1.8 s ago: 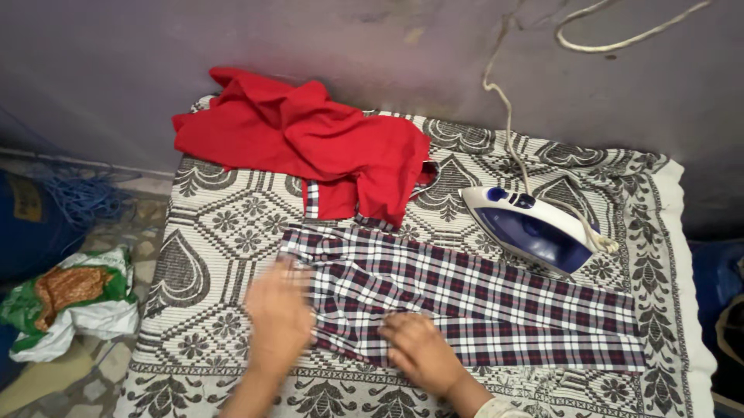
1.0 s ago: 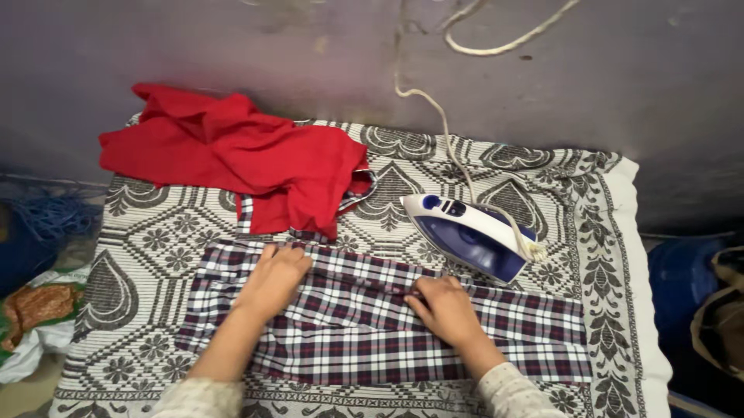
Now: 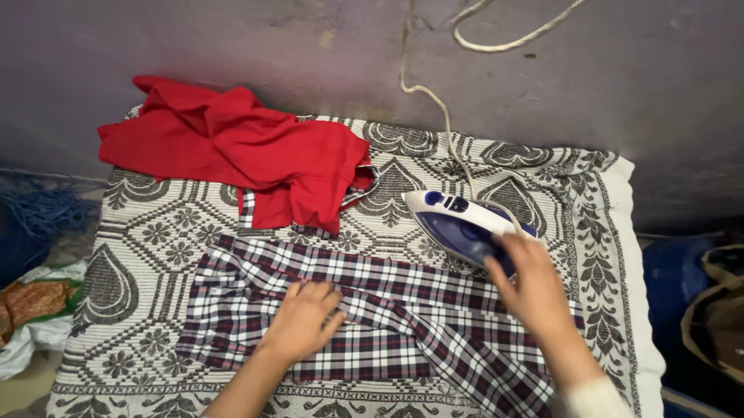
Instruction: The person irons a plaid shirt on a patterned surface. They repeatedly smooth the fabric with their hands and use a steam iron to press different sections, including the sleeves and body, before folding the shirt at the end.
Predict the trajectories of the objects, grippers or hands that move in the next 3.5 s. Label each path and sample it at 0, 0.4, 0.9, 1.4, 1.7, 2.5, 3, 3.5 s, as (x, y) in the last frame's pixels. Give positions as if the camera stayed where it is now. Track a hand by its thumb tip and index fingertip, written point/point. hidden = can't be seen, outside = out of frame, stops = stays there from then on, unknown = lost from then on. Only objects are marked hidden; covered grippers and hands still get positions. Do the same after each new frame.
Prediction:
plaid pants: (372, 316) (374, 313) (363, 312) (357, 309) (349, 311) (368, 305) (373, 311) (365, 313)
blue and white steam iron: (468, 230) (465, 226) (403, 264) (314, 242) (379, 266) (311, 236) (495, 299) (426, 280)
left hand: (338, 313)/(335, 298) (255, 252)/(220, 236) (241, 264)/(220, 243) (237, 255)/(221, 245) (237, 254)/(224, 239) (239, 243)/(236, 248) (225, 248)/(223, 254) (237, 258)/(233, 261)
right hand: (485, 271)/(499, 248) (450, 223)/(472, 203) (374, 276)/(397, 250) (284, 251)/(310, 227) (351, 280)/(373, 254) (280, 249)/(307, 227) (471, 303)/(495, 281) (397, 293)/(421, 271)

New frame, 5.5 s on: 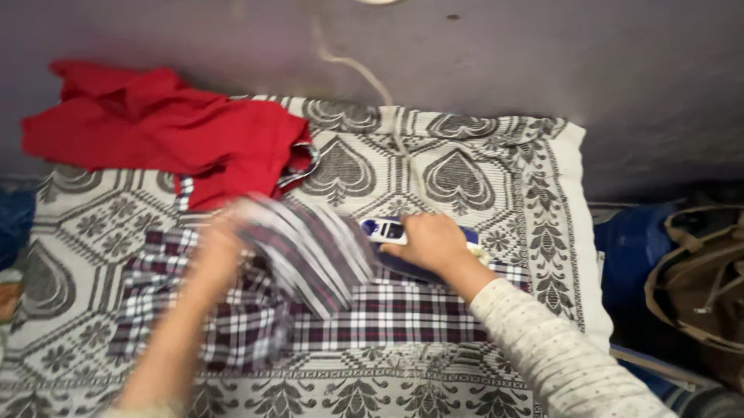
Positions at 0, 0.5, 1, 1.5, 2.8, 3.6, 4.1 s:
plaid pants: (320, 304) (302, 285) (286, 283) (308, 269) (324, 271) (288, 288) (288, 288)
blue and white steam iron: (416, 242) (380, 295) (369, 310) (258, 324) (227, 326) (360, 280) (485, 302)
left hand: (258, 249)/(255, 239) (119, 331)/(101, 300) (154, 321)/(149, 302) (164, 308)/(173, 309) (127, 312)/(120, 300) (336, 328)/(330, 290) (408, 303)/(396, 261)
right hand: (384, 252)/(409, 237) (348, 314)/(369, 287) (332, 334)/(353, 298) (204, 358)/(241, 330) (177, 362)/(221, 336) (326, 289)/(361, 284) (471, 286)/(494, 295)

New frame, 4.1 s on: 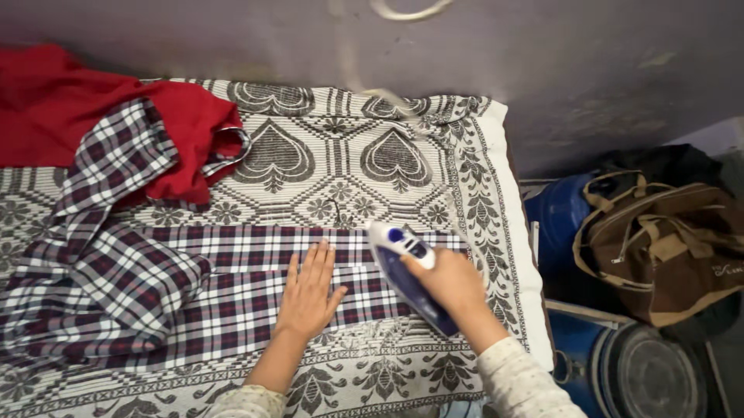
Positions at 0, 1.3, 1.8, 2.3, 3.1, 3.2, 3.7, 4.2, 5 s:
plaid pants: (221, 296) (235, 300) (244, 284) (248, 301) (234, 292) (232, 290) (245, 289) (243, 288) (266, 284)
blue and white steam iron: (418, 275) (397, 168) stops
left hand: (345, 287)/(329, 246) (108, 290)/(78, 285) (247, 364)/(242, 361) (185, 307)/(204, 286) (154, 238)/(153, 230) (154, 237)/(152, 229) (161, 227)/(159, 221) (298, 289)/(308, 257) (276, 316)/(265, 274)
right hand: (401, 261)/(425, 267) (134, 256)/(153, 240) (212, 192)/(229, 171) (412, 321)/(440, 321) (433, 265)/(439, 233) (433, 264)/(430, 233) (456, 247)/(466, 230) (314, 287)/(306, 258) (459, 268)/(469, 256)

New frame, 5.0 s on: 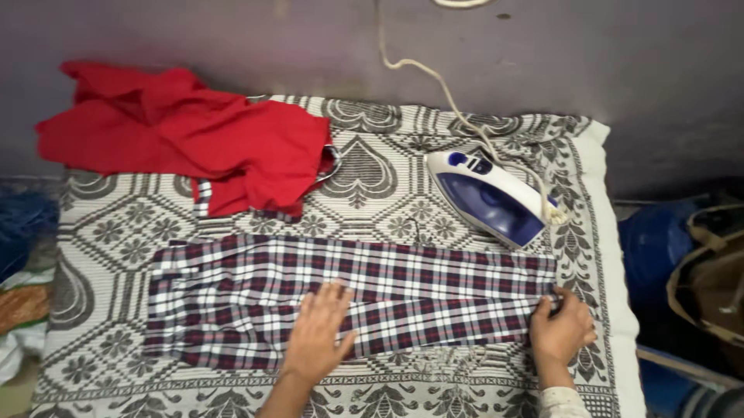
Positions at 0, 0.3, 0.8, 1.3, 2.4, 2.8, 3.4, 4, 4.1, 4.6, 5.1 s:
blue and white steam iron: (488, 196) (488, 196) (488, 196) (488, 196) (488, 196) (488, 196) (488, 196) (470, 184) (464, 193) (309, 249) (377, 265)
left hand: (357, 333)/(349, 291) (278, 354)/(262, 317) (287, 353)/(272, 314) (271, 313)/(247, 279) (452, 344)/(459, 303) (426, 335)/(447, 320) (431, 331)/(433, 297) (309, 350)/(291, 311) (297, 343)/(275, 304) (294, 335)/(261, 299) (312, 333)/(281, 292)
right hand: (543, 301)/(556, 289) (372, 302)/(362, 278) (222, 268)/(215, 234) (464, 283)/(491, 254) (555, 293)/(563, 301) (557, 300)/(564, 308) (507, 263)/(517, 242) (447, 180)/(476, 166) (439, 188)/(469, 178) (269, 266)/(295, 239) (346, 276)/(371, 253)

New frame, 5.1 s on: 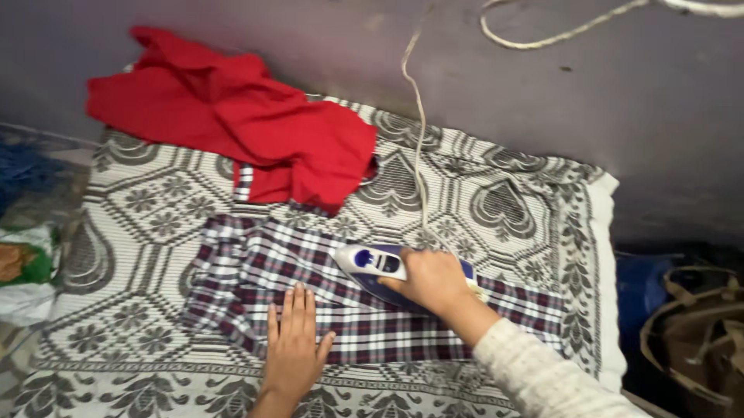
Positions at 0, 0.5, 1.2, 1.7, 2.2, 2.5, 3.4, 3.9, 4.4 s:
plaid pants: (360, 304) (360, 304) (360, 304) (347, 280) (356, 286) (357, 285) (325, 303) stops
blue and white steam iron: (401, 274) (508, 310) (355, 270) (355, 320) (267, 320) (335, 331) (463, 323) (489, 298) (495, 292)
left hand: (333, 332)/(310, 288) (374, 283)/(361, 243) (227, 307)/(174, 280) (176, 312)/(175, 301) (170, 314)/(171, 312) (170, 315)/(173, 310) (376, 313)/(369, 273) (397, 328)/(391, 285) (395, 327)/(388, 285)
right hand: (380, 282)/(405, 263) (499, 309)/(519, 291) (331, 283)/(356, 262) (334, 348)/(356, 319) (235, 349)/(268, 318) (302, 356)/(331, 325) (449, 325)/(477, 318) (477, 287)/(496, 288) (477, 294)/(501, 289)

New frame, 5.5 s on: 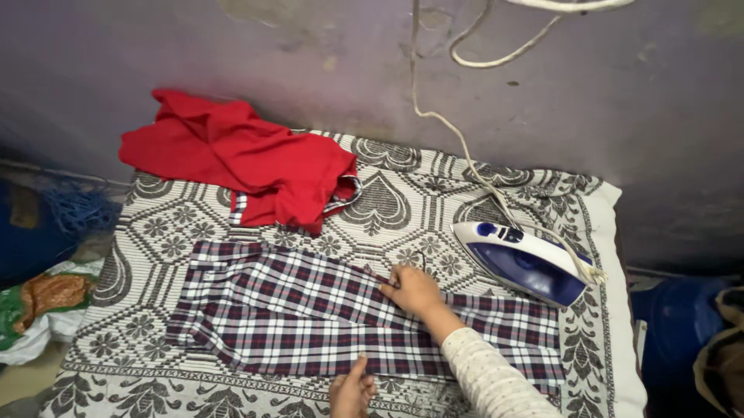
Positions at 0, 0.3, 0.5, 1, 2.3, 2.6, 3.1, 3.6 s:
plaid pants: (360, 323) (352, 302) (303, 293) (135, 219) (122, 280) stops
red shirt with plaid trim: (246, 157) (246, 157) (246, 157) (246, 157) (259, 145) (262, 144) (518, 233) (362, 311)
left hand: (361, 356)/(357, 371) (326, 345)/(324, 347) (218, 317)/(218, 302) outside (209, 320)/(187, 280) (254, 278)/(223, 224) (378, 223)/(394, 204) (291, 290)/(261, 240)
right hand: (380, 290)/(395, 287) (380, 257)/(376, 267) (376, 216)/(358, 225) (209, 146)/(213, 139) (312, 200)/(349, 178) (358, 170)/(356, 160) outside (452, 230)/(467, 205)

